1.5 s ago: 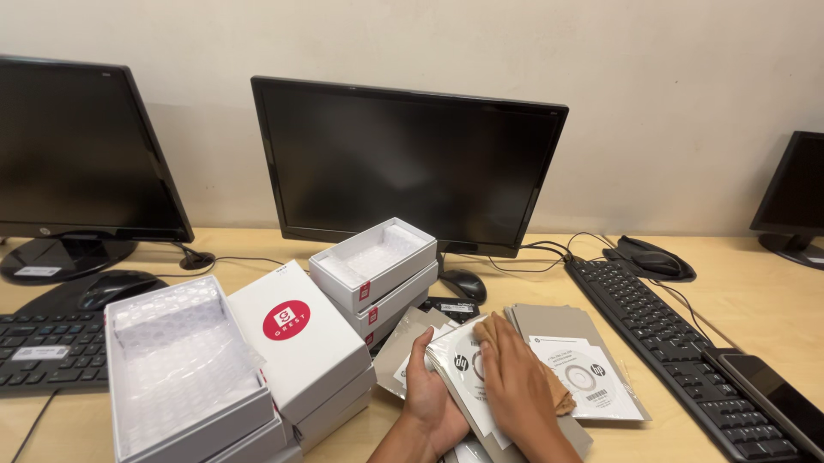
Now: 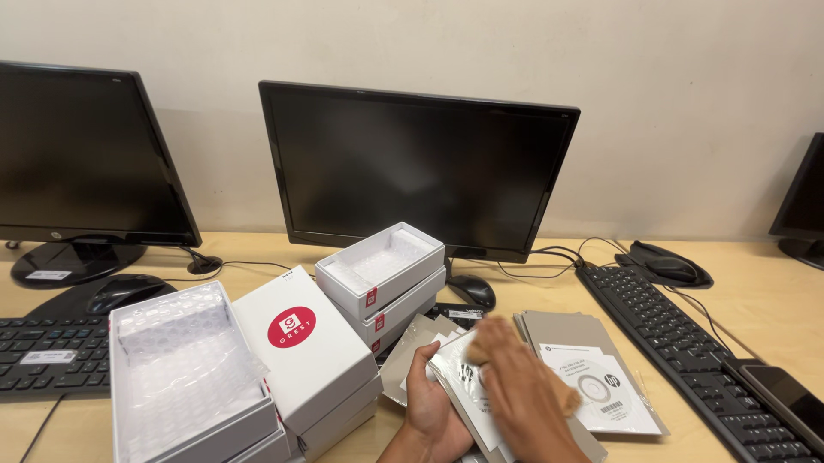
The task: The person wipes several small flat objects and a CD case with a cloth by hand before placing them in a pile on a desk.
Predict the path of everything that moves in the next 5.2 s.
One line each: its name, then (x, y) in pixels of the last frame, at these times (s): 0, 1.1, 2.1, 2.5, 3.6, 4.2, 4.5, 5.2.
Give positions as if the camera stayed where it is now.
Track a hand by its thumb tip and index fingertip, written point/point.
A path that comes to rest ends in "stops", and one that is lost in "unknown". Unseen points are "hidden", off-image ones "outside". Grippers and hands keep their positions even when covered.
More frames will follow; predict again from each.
tan cleaning cloth: (521, 368) (527, 369) (513, 414) (529, 385) (487, 386) (500, 365) (507, 403) (505, 418)
plastic-wrapped HP CD pack with cardboard back: (502, 396) (502, 401) (507, 395) (507, 400) (479, 369) (474, 368) (474, 372) (476, 378)
left hand: (435, 343)/(491, 333) (435, 340)/(488, 333) (435, 334)/(480, 350) (438, 330)/(502, 334) (411, 330)/(468, 335) (409, 327)/(456, 314) (404, 326)/(474, 323) (405, 329)/(476, 327)
right hand: (491, 371)/(489, 327) (485, 352)/(503, 314) (471, 443)/(463, 379) (490, 383)/(500, 332) (442, 406)/(440, 352) (460, 368)/(462, 322) (465, 428)/(455, 368) (465, 426)/(461, 372)

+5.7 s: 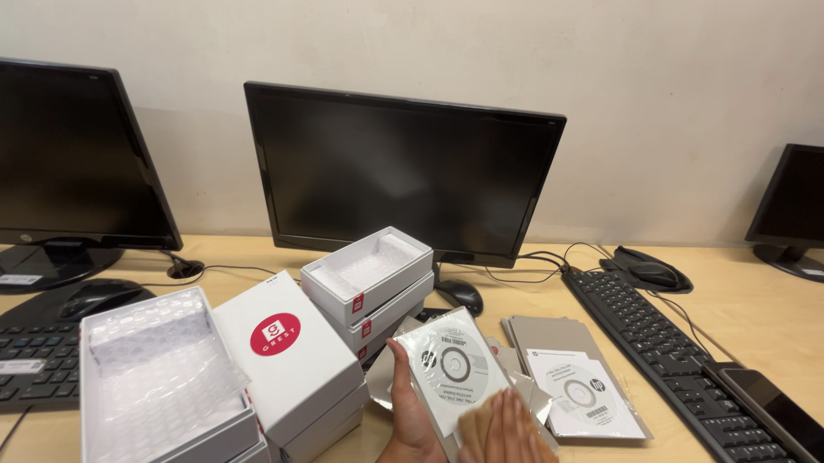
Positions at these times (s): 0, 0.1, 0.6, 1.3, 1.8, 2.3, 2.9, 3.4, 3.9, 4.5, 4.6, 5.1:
tan cleaning cloth: (500, 431) (492, 436) (508, 430) (495, 413) (494, 404) (473, 414) (462, 370) (458, 355) (467, 412) (450, 364) (452, 370) (465, 390)
left hand: (388, 339)/(467, 331) (389, 338)/(471, 331) (386, 341)/(468, 331) (388, 339)/(460, 330) (392, 338)/(457, 329) (399, 339)/(452, 343) (401, 344)/(450, 336) (401, 345)/(447, 332) (402, 342)/(455, 340) (401, 345)/(444, 329) (403, 345)/(450, 331) (404, 343)/(447, 340)
right hand: (482, 427)/(506, 399) (489, 431)/(504, 408) (479, 428)/(510, 389) (462, 404)/(489, 368) (468, 387)/(491, 353) (424, 428)/(421, 376) (433, 380)/(421, 343) (427, 353)/(424, 315) (429, 400)/(445, 348) (421, 377)/(423, 328) (420, 380)/(424, 330) (424, 407)/(425, 353)

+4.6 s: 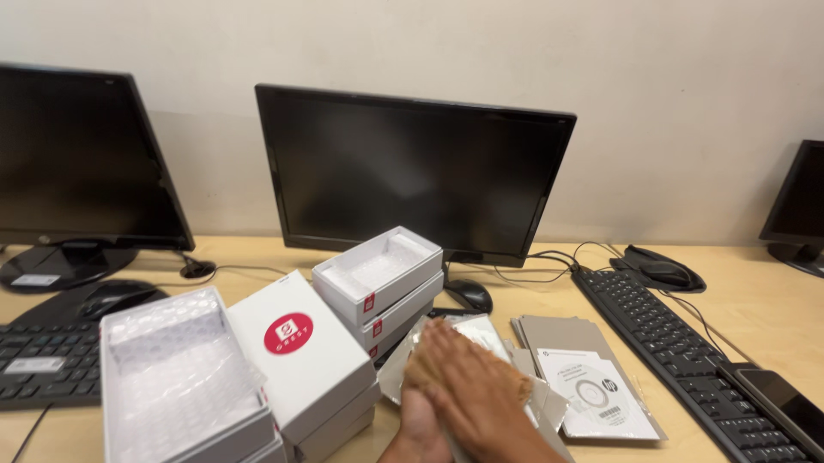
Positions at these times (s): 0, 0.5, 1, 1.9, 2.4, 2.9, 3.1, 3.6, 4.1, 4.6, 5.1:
tan cleaning cloth: (467, 368) (481, 389) (505, 367) (500, 360) (510, 406) (483, 393) (482, 417) (484, 360) (506, 422) (477, 379) (537, 384)
left hand: (418, 342)/(464, 329) (419, 340)/(462, 338) (424, 342)/(472, 327) (425, 337)/(476, 330) (425, 343)/(468, 332) (421, 347)/(454, 333) (426, 343)/(465, 338) (427, 347)/(458, 333) (423, 345)/(464, 336) (422, 353)/(448, 335) (423, 341)/(469, 330)
right hand: (436, 377)/(439, 327) (439, 405)/(440, 351) (462, 357)/(481, 314) (460, 344)/(478, 306) (487, 400)/(511, 359) (438, 387)/(458, 342) (459, 407)/(479, 363) (450, 359)/(470, 318) (481, 421)/(482, 374) (439, 394)/(440, 342) (497, 384)/(510, 338)

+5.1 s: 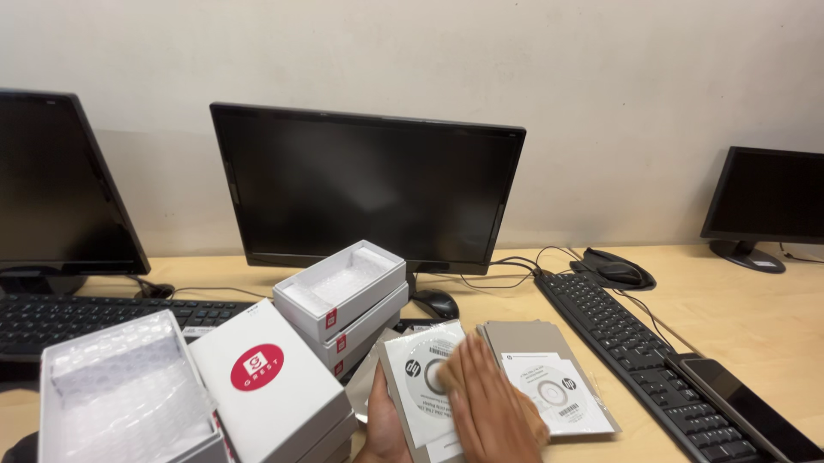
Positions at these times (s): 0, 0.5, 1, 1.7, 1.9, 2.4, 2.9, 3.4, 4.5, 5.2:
tan cleaning cloth: (494, 392) (458, 421) (485, 378) (473, 449) (497, 433) (590, 344) (454, 419) (475, 388) (471, 414) (459, 420)
plastic-wrapped HP CD pack with cardboard back: (444, 396) (449, 399) (449, 396) (465, 389) (452, 379) (517, 412) (474, 400) stops
left hand: (385, 358)/(430, 344) (398, 376)/(405, 352) (388, 358)/(427, 343) (393, 354)/(443, 345) (385, 347)/(442, 328) (404, 353)/(470, 344) (391, 346)/(449, 355) (394, 354)/(443, 350) (417, 366)/(453, 368) (398, 349)/(442, 347)
right hand: (457, 395)/(469, 349) (406, 432)/(410, 383) (447, 372)/(456, 328) (463, 449)/(466, 405) (509, 416)/(518, 386) (561, 352)/(583, 319) (442, 415)/(426, 373) (440, 392)/(442, 354) (441, 419)/(444, 369) (436, 423)/(425, 382)

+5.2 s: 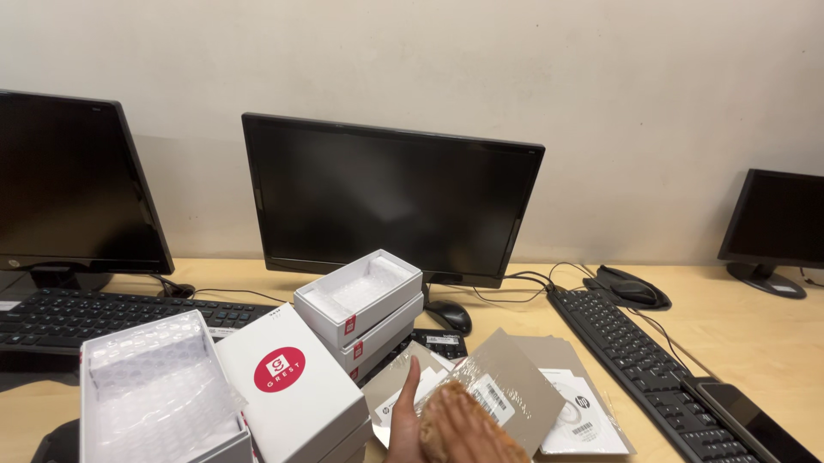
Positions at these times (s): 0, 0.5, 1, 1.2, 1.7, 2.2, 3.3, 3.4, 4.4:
tan cleaning cloth: (470, 428) (495, 387) (511, 382) (534, 391) (488, 422) (477, 413) (495, 410) (514, 390) (501, 388)
left hand: (413, 355)/(456, 355) (408, 360)/(452, 353) (420, 363)/(465, 360) (420, 367)/(468, 361) (414, 369)/(455, 362) (416, 369)/(456, 366) (407, 364)/(445, 356) (417, 362)/(463, 359) (425, 367)/(462, 359)
right hand: (447, 430)/(437, 389) (465, 393)/(463, 353) (485, 373)/(495, 342) (503, 370)/(517, 351) (475, 406)/(487, 362) (447, 419)/(450, 380) (469, 417)/(476, 374) (487, 384)/(496, 347) (472, 378)/(479, 338)

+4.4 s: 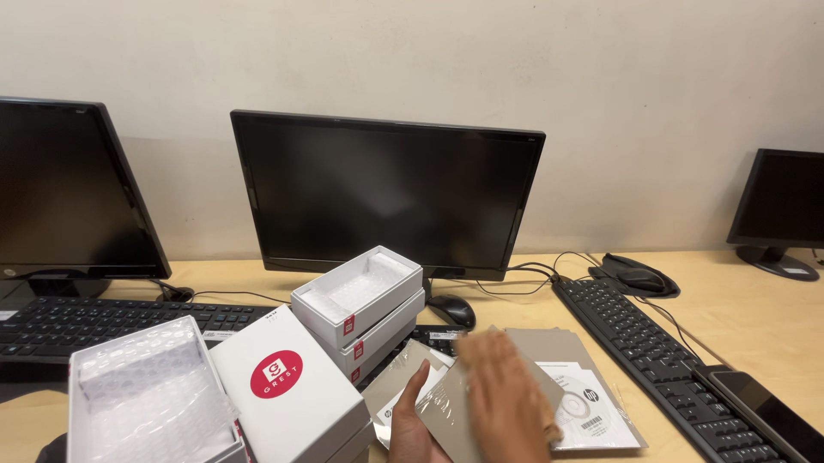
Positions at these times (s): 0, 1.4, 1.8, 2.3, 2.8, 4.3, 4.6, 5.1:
tan cleaning cloth: (505, 383) (494, 393) (520, 399) (505, 385) (505, 403) (496, 387) (496, 402) (487, 378)
left hand: (425, 364)/(463, 355) (425, 361)/(441, 347) (427, 358)/(469, 348) (426, 359)/(433, 345) (427, 358)/(455, 346) (428, 362)/(441, 348) (429, 369)/(457, 359) (413, 355)/(476, 360)
right hand: (474, 374)/(480, 332) (464, 397)/(468, 351) (494, 388)/(509, 354) (474, 380)/(485, 339) (477, 412)/(501, 370) (467, 381)/(476, 339) (462, 392)/(473, 349) (457, 371)/(462, 335)

